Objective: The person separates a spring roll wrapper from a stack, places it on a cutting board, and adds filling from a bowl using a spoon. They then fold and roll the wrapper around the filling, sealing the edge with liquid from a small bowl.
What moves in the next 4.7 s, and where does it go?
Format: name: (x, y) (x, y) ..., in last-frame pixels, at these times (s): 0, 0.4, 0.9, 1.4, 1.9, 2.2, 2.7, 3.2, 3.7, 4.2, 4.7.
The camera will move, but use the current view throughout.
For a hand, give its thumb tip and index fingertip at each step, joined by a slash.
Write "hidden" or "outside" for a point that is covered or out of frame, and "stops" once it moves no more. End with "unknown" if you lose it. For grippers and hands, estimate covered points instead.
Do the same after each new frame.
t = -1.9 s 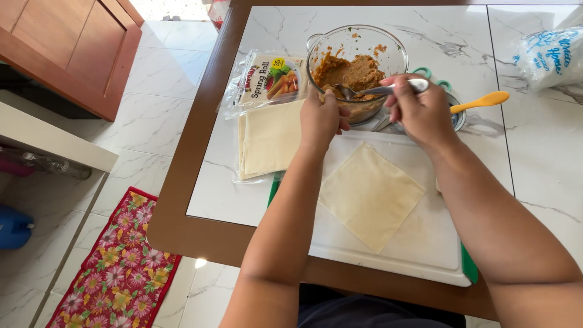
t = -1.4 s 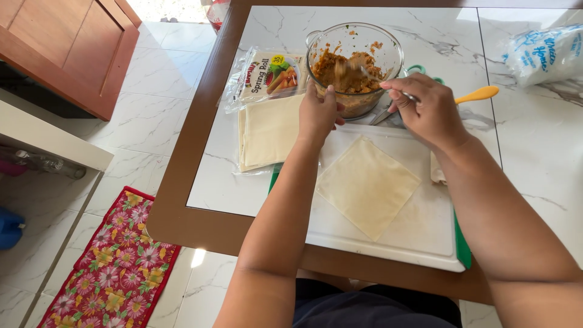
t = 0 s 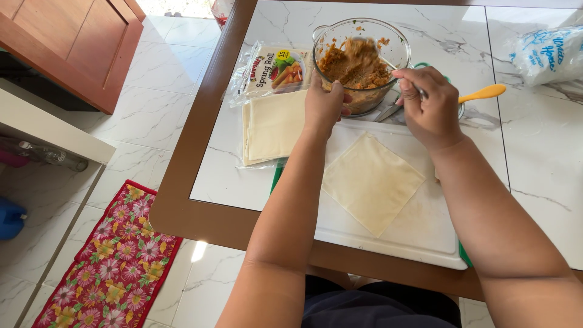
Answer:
metal spoon: (392, 67) (380, 86) (390, 76) (375, 85) (391, 83) (399, 77) (399, 75) (431, 98) (432, 188) (431, 195) (434, 191)
scoop of orange filling: hidden hidden hidden hidden (340, 79) (345, 68) (348, 66) (373, 85) (376, 179) stops
left hand: (338, 82)/(326, 65) (339, 83)/(324, 66) (337, 82)/(325, 66) (337, 82)/(323, 66) (336, 82)/(323, 66) (336, 83)/(314, 66) (337, 83)/(312, 69) (354, 151)/(348, 137) (370, 215)/(346, 173) stops
right hand: (398, 79)/(395, 75) (392, 102)/(387, 98) (411, 85)/(405, 81) (391, 87)/(385, 89) (417, 75)/(403, 80) (434, 75)/(423, 75) (432, 70)/(420, 71) (486, 94)/(469, 96) (485, 198)/(466, 196) (478, 212)/(460, 206) (489, 207)/(471, 203)

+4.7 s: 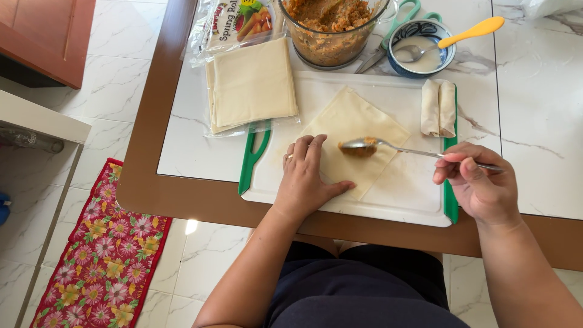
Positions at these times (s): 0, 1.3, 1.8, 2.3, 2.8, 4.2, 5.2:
metal spoon: (417, 152) (431, 142) (440, 139) (417, 147) (458, 140) (431, 160) (412, 158)
scoop of orange filling: (358, 149) (352, 159) (352, 159) (352, 162) (354, 163) (351, 164) (349, 163)
left hand: (352, 187)/(322, 137) (349, 192)/(326, 142) (348, 193)/(326, 143) (348, 193)/(326, 143) (349, 194)/(326, 143) (348, 196)/(338, 146) (349, 197)/(335, 144)
right hand: (475, 165)/(456, 162) (483, 144)/(466, 152) (495, 140)/(479, 147) (467, 141)/(456, 145) (504, 143)/(488, 149) (479, 161)/(464, 165) (446, 128)/(444, 146)

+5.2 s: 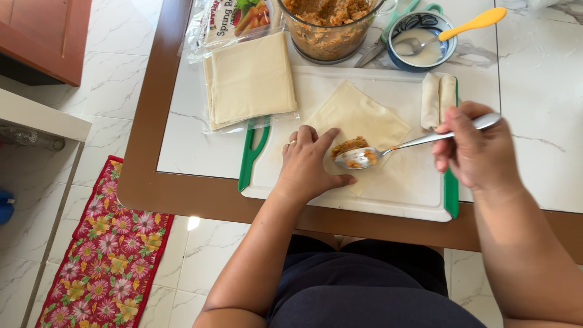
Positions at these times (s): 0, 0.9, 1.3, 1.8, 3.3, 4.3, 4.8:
metal spoon: (415, 142) (454, 130) (451, 120) (453, 123) (430, 121) (447, 10) outside
left hand: (351, 184)/(336, 130) (352, 182)/(337, 128) (351, 183)/(337, 129) (351, 183)/(336, 130) (351, 183)/(337, 128) (356, 179)/(340, 138) (358, 203)/(357, 186)
right hand: (451, 110)/(448, 129) (499, 107)/(494, 126) (497, 97)/(486, 121) (501, 93)/(492, 115) (467, 88)/(462, 109) (509, 5)/(493, 37) (405, 27)/(416, 10)

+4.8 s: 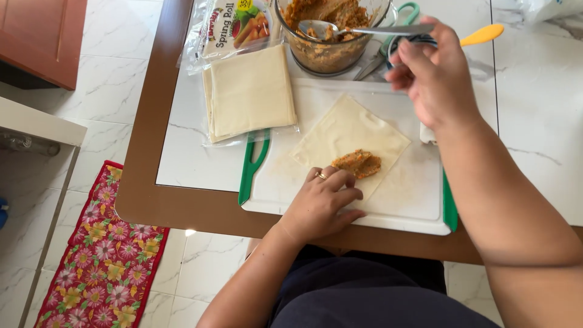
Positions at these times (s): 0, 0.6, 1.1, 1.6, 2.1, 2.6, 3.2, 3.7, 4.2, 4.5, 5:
spring roll wrapper: (351, 148) (351, 148) (351, 148) (351, 148) (351, 148) (351, 148) (351, 148) (358, 156) (363, 151) (359, 146) (358, 144)
left hand: (359, 218)/(358, 201) (355, 177)/(349, 159) (361, 177)/(355, 155) (352, 175)/(347, 162) (339, 179)/(335, 166) (343, 180)/(342, 167) (336, 182)/(344, 176) (350, 202)/(344, 199) (350, 182)/(348, 172) (343, 158)/(337, 156) (341, 157)/(344, 151)
right hand: (407, 46)/(418, 29) (366, 177)/(359, 154) (368, 172)/(363, 156) (375, 171)/(369, 154) (372, 183)/(366, 167) (372, 177)/(364, 162) (368, 178)/(371, 171) (371, 183)/(366, 171) (372, 179)/(378, 175) (367, 156)/(371, 153) (365, 153)/(374, 154)

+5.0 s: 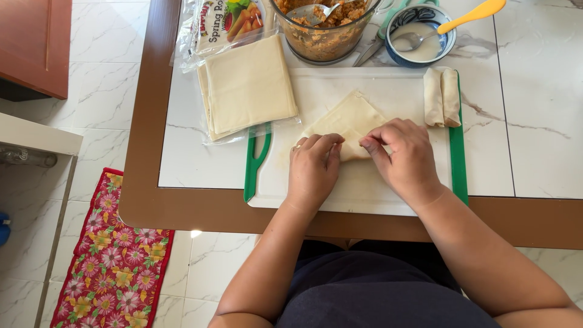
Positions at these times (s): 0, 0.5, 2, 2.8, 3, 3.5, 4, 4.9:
left hand: (337, 147)/(339, 140) (342, 166)/(344, 162) (351, 165)/(350, 153) (350, 172)/(350, 154) (348, 172)/(347, 154) (346, 170)/(343, 154) (344, 151)/(336, 137) (310, 148)/(304, 151)
right hand: (360, 141)/(370, 141) (360, 135)/(374, 114) (372, 149)/(362, 145) (359, 173)/(359, 145) (360, 172)/(360, 155) (362, 171)/(361, 157) (365, 150)/(356, 139) (358, 161)/(326, 155)

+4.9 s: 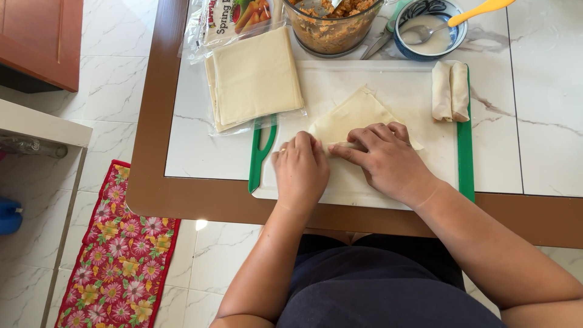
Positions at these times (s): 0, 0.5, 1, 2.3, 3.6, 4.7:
spring roll wrapper: (359, 124) (360, 123) (360, 122) (373, 122) (363, 125) (362, 125)
left hand: (317, 145)/(311, 147) (331, 148)/(329, 139) (338, 157)/(337, 142) (372, 164)/(393, 138) (355, 152)/(358, 136) (350, 150)/(345, 131)
right hand: (365, 157)/(333, 151) (358, 156)/(340, 148) (356, 154)/(348, 137) (406, 140)/(418, 126) (378, 156)/(370, 138) (376, 138)/(374, 128)

